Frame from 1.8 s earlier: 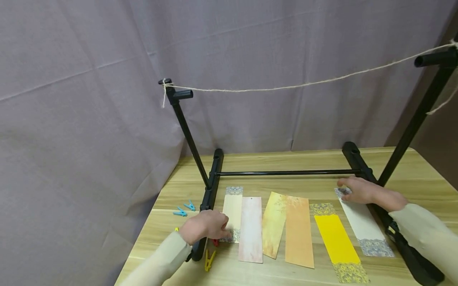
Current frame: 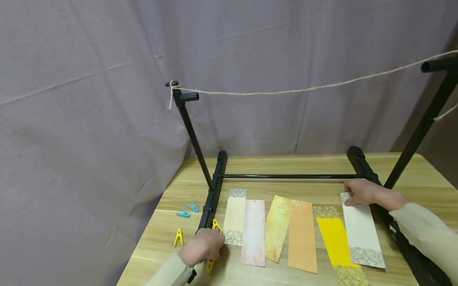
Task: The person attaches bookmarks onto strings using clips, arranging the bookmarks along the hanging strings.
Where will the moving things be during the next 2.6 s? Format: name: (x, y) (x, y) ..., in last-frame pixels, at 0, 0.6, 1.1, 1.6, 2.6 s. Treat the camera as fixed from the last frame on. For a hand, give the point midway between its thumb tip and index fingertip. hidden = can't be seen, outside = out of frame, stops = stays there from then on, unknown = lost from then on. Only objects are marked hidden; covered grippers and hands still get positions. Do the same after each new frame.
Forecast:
white bookmark with gray lace ends: (361, 228) (369, 221) (368, 214) (363, 208) (354, 193)
yellow clip: (210, 265) (210, 256) (223, 237) (236, 219) (253, 181)
left hand: (223, 251) (228, 245) (241, 229) (249, 219) (262, 180)
right hand: (351, 199) (347, 186) (349, 177) (352, 170) (354, 157)

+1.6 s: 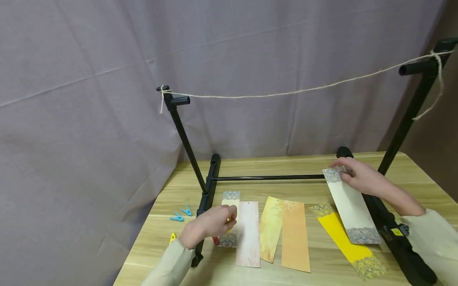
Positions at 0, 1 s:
white bookmark with gray lace ends: (351, 206) (342, 191)
yellow clip: (229, 220) (244, 182)
left hand: (242, 220) (253, 181)
right hand: (340, 170) (342, 157)

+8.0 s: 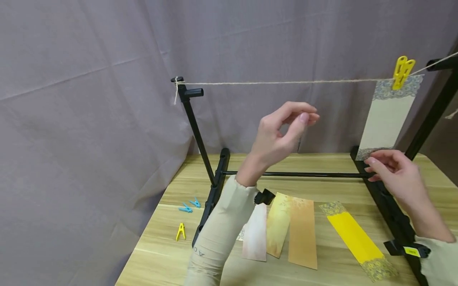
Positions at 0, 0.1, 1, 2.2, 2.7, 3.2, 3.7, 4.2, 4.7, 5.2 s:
bright yellow bookmark with lace ends: (355, 238) (355, 238) (355, 238) (354, 236) (357, 235) (355, 232) (353, 230) (352, 228) (354, 227) (351, 221)
red clip: hidden hidden (223, 225) (223, 225) (223, 225) (223, 225) (224, 226) (228, 231) (240, 223) (254, 208)

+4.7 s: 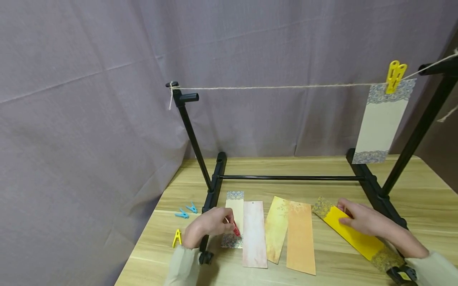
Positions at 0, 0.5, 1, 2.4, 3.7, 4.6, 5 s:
bright yellow bookmark with lace ends: (353, 234) (349, 227) (343, 218) (336, 191) (331, 173) (334, 157) (333, 149)
red clip: (235, 230) (249, 214) (259, 205) (284, 174) (300, 138) (319, 108) (330, 95)
left hand: (241, 225) (256, 209) (268, 200) (292, 171) (308, 132) (328, 104) (342, 88)
right hand: (345, 217) (341, 211) (338, 203) (336, 176) (341, 155) (349, 142) (351, 136)

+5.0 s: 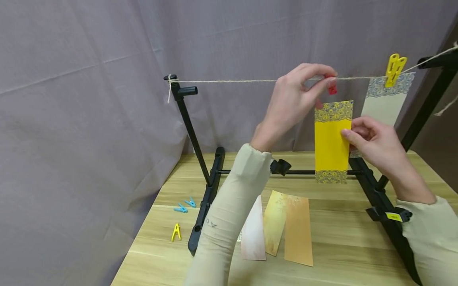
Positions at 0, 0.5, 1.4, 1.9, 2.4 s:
bright yellow bookmark with lace ends: (332, 144) (336, 138) (336, 134) (337, 133) hidden
red clip: (332, 87) (338, 79) (351, 73) (348, 77) hidden
left hand: (342, 82) (350, 71) (364, 61) (360, 62) unknown
right hand: (350, 130) (353, 126) (352, 122) (353, 119) unknown

